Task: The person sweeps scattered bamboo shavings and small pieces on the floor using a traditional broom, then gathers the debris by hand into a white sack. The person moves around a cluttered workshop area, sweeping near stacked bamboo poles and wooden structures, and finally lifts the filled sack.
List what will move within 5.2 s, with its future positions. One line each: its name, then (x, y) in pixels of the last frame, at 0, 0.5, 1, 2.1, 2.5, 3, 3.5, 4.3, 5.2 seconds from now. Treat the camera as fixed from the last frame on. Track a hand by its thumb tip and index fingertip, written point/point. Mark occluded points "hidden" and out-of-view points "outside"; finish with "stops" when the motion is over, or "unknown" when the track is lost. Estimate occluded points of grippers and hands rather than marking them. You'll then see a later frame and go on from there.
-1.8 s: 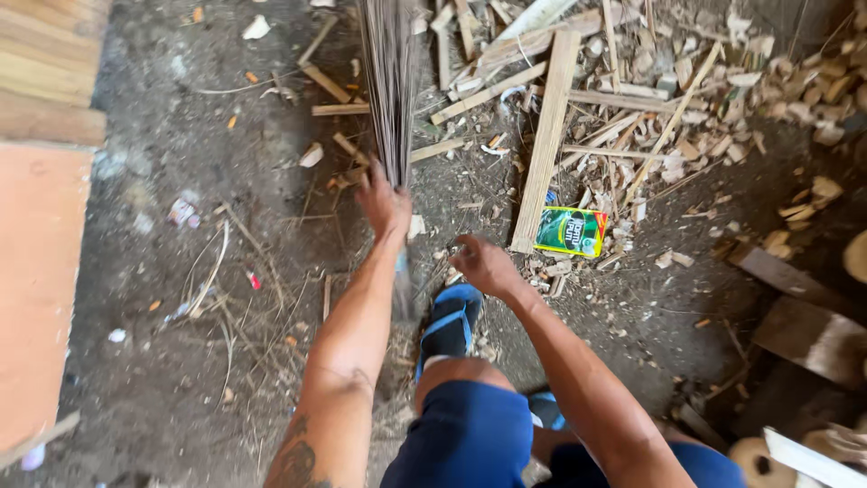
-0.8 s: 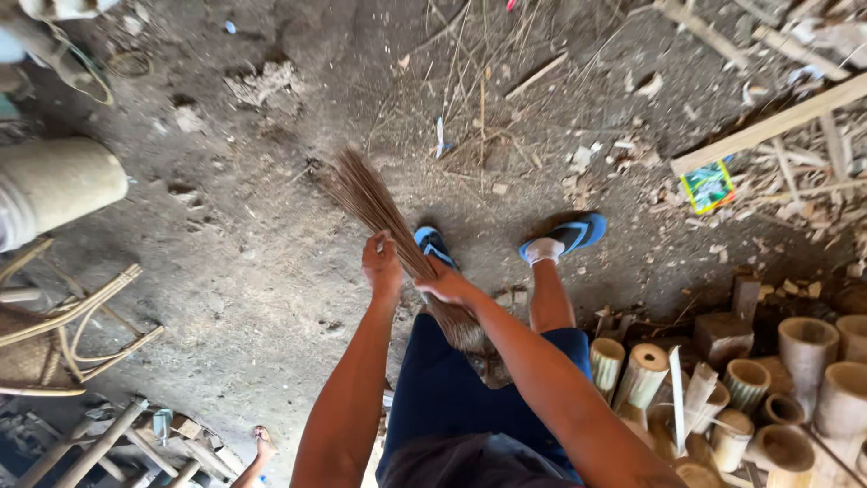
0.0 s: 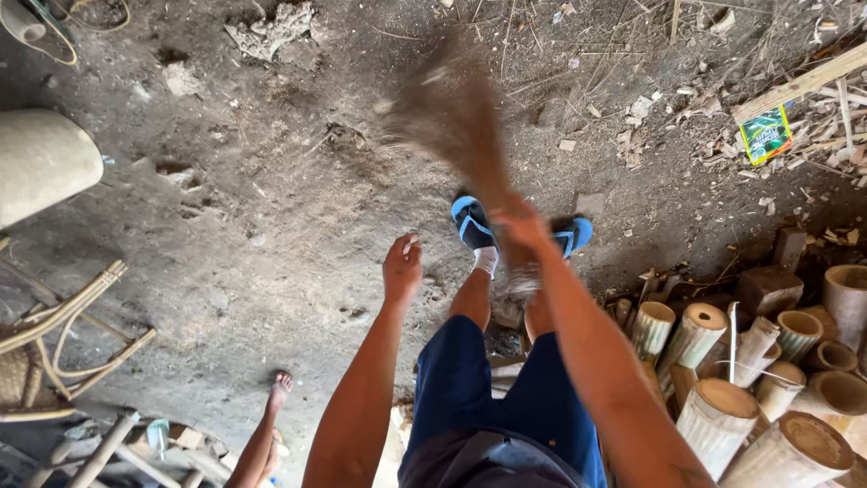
stick broom: (481, 163) (414, 159) (485, 70) outside outside outside outside (852, 367) outside
left hand: (416, 248)/(416, 239) (433, 253)/(430, 247) (475, 204)/(470, 200) (532, 10)/(526, 9) outside outside outside outside outside
right hand: (493, 218)/(508, 197) (447, 208)/(459, 193) (504, 164)/(500, 149) outside outside outside outside (858, 320)/(783, 313) outside

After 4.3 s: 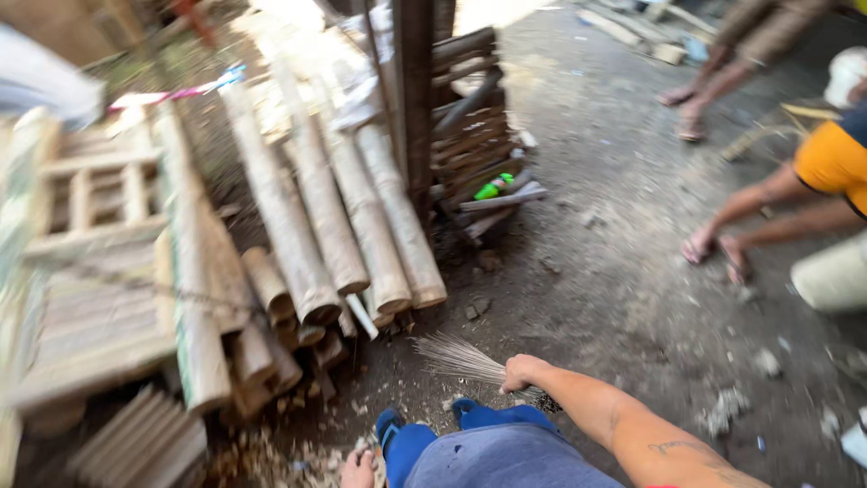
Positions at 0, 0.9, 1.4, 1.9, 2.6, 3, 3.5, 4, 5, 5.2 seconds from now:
stick broom: (481, 367) (480, 413) (468, 427) (486, 372) (508, 281) (476, 221) (456, 207) (465, 203) (351, 329) (309, 375)
white sack: (363, 75) (363, 75) (363, 75) (363, 75) (363, 75) (363, 75) (363, 75) (347, 50) (297, 399) (258, 449)
left hand: (370, 437)/(369, 430) (374, 361)/(379, 355) (479, 373)/(509, 349) (256, 409)/(253, 416) (365, 336)/(364, 335) (374, 260)/(378, 263) (373, 112)/(351, 100) (355, 140)/(361, 145) outside outside
right hand: (501, 394)/(514, 380) (460, 428)/(480, 443) (453, 423)/(484, 433) (480, 380)/(477, 397) (502, 287)/(508, 306) (473, 221)/(482, 237) (467, 210)/(463, 208) (486, 186)/(481, 190) (363, 321)/(332, 322) (323, 369)/(293, 377)

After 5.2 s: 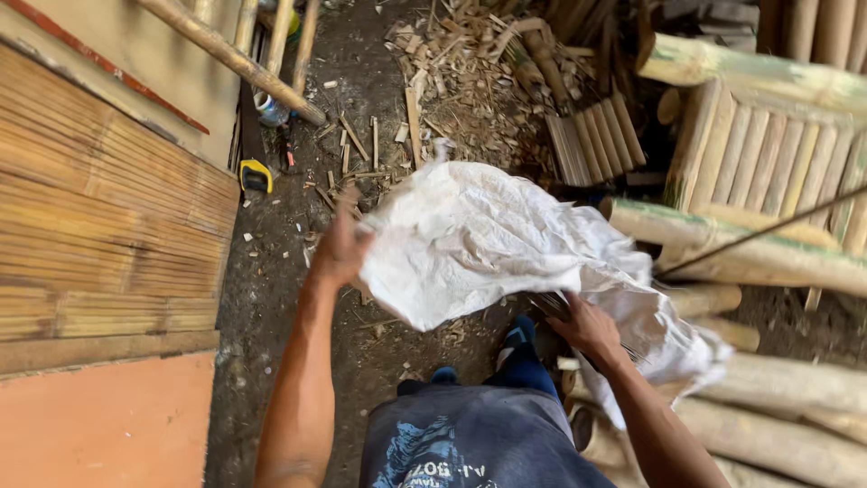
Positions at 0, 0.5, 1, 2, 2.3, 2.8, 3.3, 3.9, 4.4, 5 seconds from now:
stick broom: (555, 306) (480, 210) (503, 138) outside outside outside outside outside outside outside
white sack: (522, 251) (396, 146) (327, 85) outside outside outside outside outside outside outside
left hand: (372, 233)/(349, 200) (435, 220)/(415, 215) (266, 143)/(257, 158) outside outside outside outside outside outside outside
right hand: (551, 322)/(563, 292) (482, 219)/(481, 200) (549, 140)/(557, 129) outside outside outside outside outside outside outside

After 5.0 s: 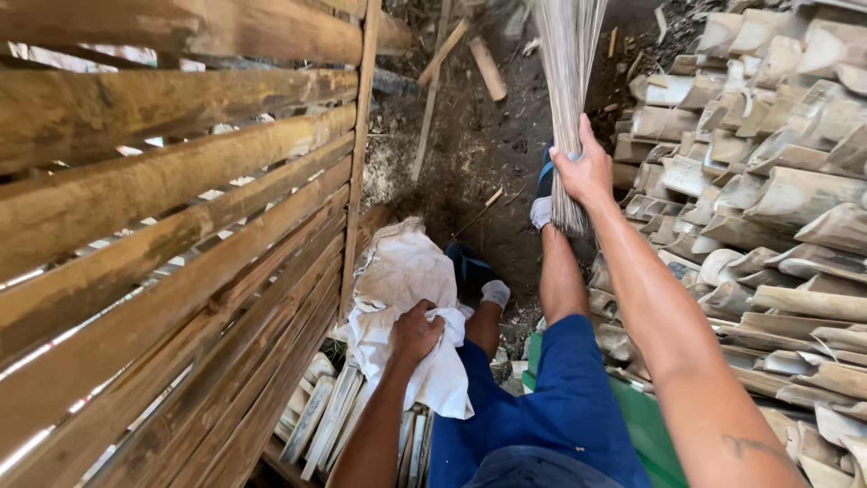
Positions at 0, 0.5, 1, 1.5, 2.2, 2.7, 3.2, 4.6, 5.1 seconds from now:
stick broom: (568, 95) (645, 56) outside (703, 24) outside outside outside outside outside
white sack: (406, 312) (416, 269) (438, 207) (447, 124) (455, 67) (452, 50) (460, 18) outside outside
left hand: (441, 316)/(434, 306) (451, 264)/(440, 252) (452, 219)/(437, 208) (451, 138)/(430, 138) (450, 43)/(430, 46) (455, 29)/(435, 35) outside outside outside
right hand: (553, 163)/(583, 127) (611, 135)/(642, 95) (642, 97)/(681, 50) (680, 119)/(715, 90) outside outside outside outside outside

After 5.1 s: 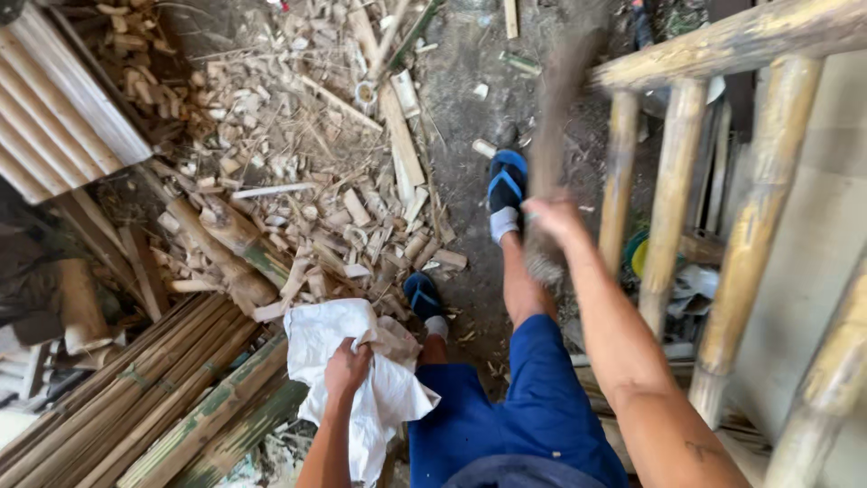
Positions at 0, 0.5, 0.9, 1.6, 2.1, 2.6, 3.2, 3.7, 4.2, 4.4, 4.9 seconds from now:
stick broom: (549, 149) (592, 33) outside outside outside outside outside outside outside outside outside
white sack: (355, 373) (380, 312) (380, 277) (373, 221) (363, 195) (385, 155) (392, 172) outside hidden hidden hidden
left hand: (367, 351)/(354, 347) (403, 291)/(389, 292) (407, 267)/(390, 270) (387, 199)/(377, 203) (385, 168)/(373, 172) (415, 137)/(399, 145) (417, 181)/(391, 168) outside unknown
right hand: (529, 213)/(554, 198) (568, 112)/(582, 91) (639, 55)/(662, 35) (548, 37)/outside (596, 7)/(604, 11) outside outside outside outside outside outside

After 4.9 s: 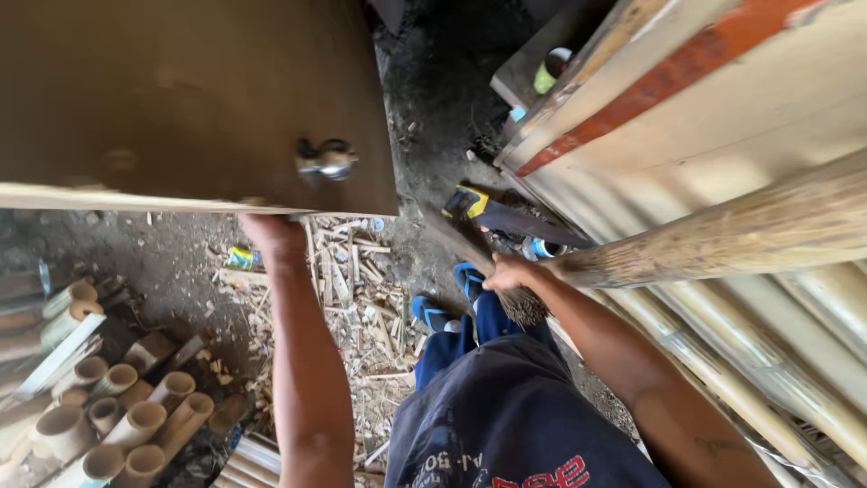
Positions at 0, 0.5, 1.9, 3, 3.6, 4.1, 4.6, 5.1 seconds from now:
stick broom: (474, 258) (432, 159) (455, 25) (444, 35) (465, 42) (473, 86) (484, 65) (442, 129)
bamboo-faced door with metal knob: (196, 115) (148, 107) outside stops
left hand: (251, 186)/(257, 173) (230, 223)/(236, 215) (415, 90)/(418, 96) (327, 107)/(313, 126) (358, 163)/(340, 168) (349, 194)/(339, 197) (367, 179)/(363, 178) (331, 238)/(322, 241)
right hand: (486, 288)/(499, 252) (431, 189)/(444, 182) (469, 41)/(479, 39) (453, 60)/(464, 51) (454, 80)/(468, 71) (457, 115)/(474, 108) (468, 92)/(487, 86) (432, 160)/(448, 155)

